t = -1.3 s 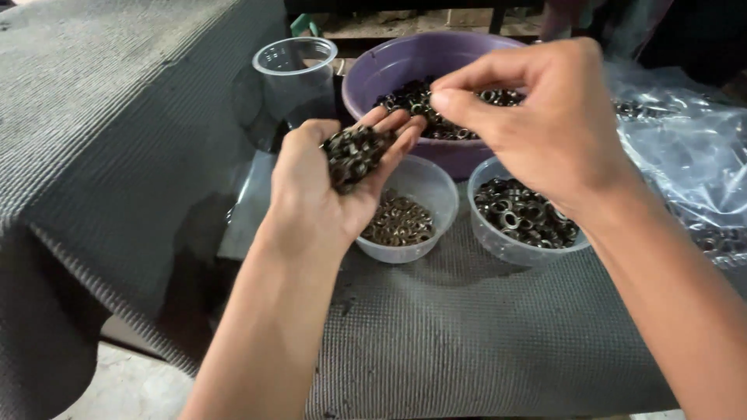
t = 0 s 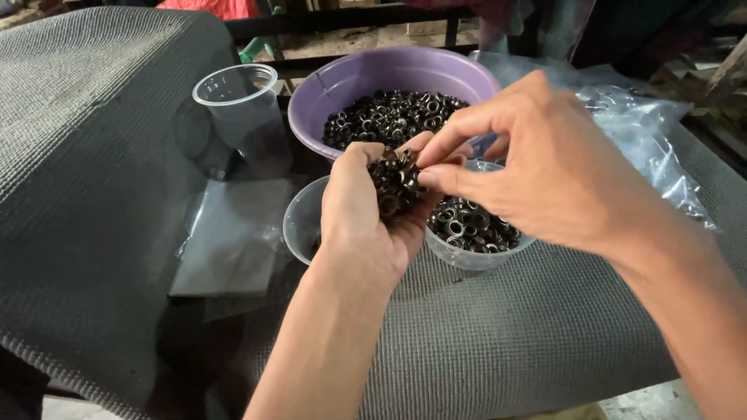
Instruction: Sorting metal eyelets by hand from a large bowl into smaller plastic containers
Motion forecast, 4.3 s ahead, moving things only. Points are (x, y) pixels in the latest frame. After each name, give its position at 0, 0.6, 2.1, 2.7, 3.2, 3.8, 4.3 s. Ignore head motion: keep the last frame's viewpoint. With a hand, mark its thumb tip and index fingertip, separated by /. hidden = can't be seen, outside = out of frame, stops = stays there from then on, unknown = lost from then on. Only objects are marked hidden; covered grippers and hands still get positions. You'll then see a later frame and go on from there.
handful of dark metal eyelets: (394, 183) (403, 184) (425, 180) (368, 188) (306, 204) (342, 126) hidden
small bronze eyelet: hidden (413, 150) (439, 140) (368, 129) hidden hidden hidden
left hand: (385, 155)/(420, 141) (394, 158)/(409, 150) (419, 149)/(452, 146) (363, 148)/(396, 142) (296, 171)/(333, 164) (335, 96)/(353, 92) (369, 94)/(370, 119)
right hand: (418, 178)/(412, 173) (418, 174)/(414, 160) (439, 141)/(437, 146) (373, 135)/(385, 154) (339, 140)/(332, 138) (343, 108)/(342, 122) (392, 101)/(396, 113)

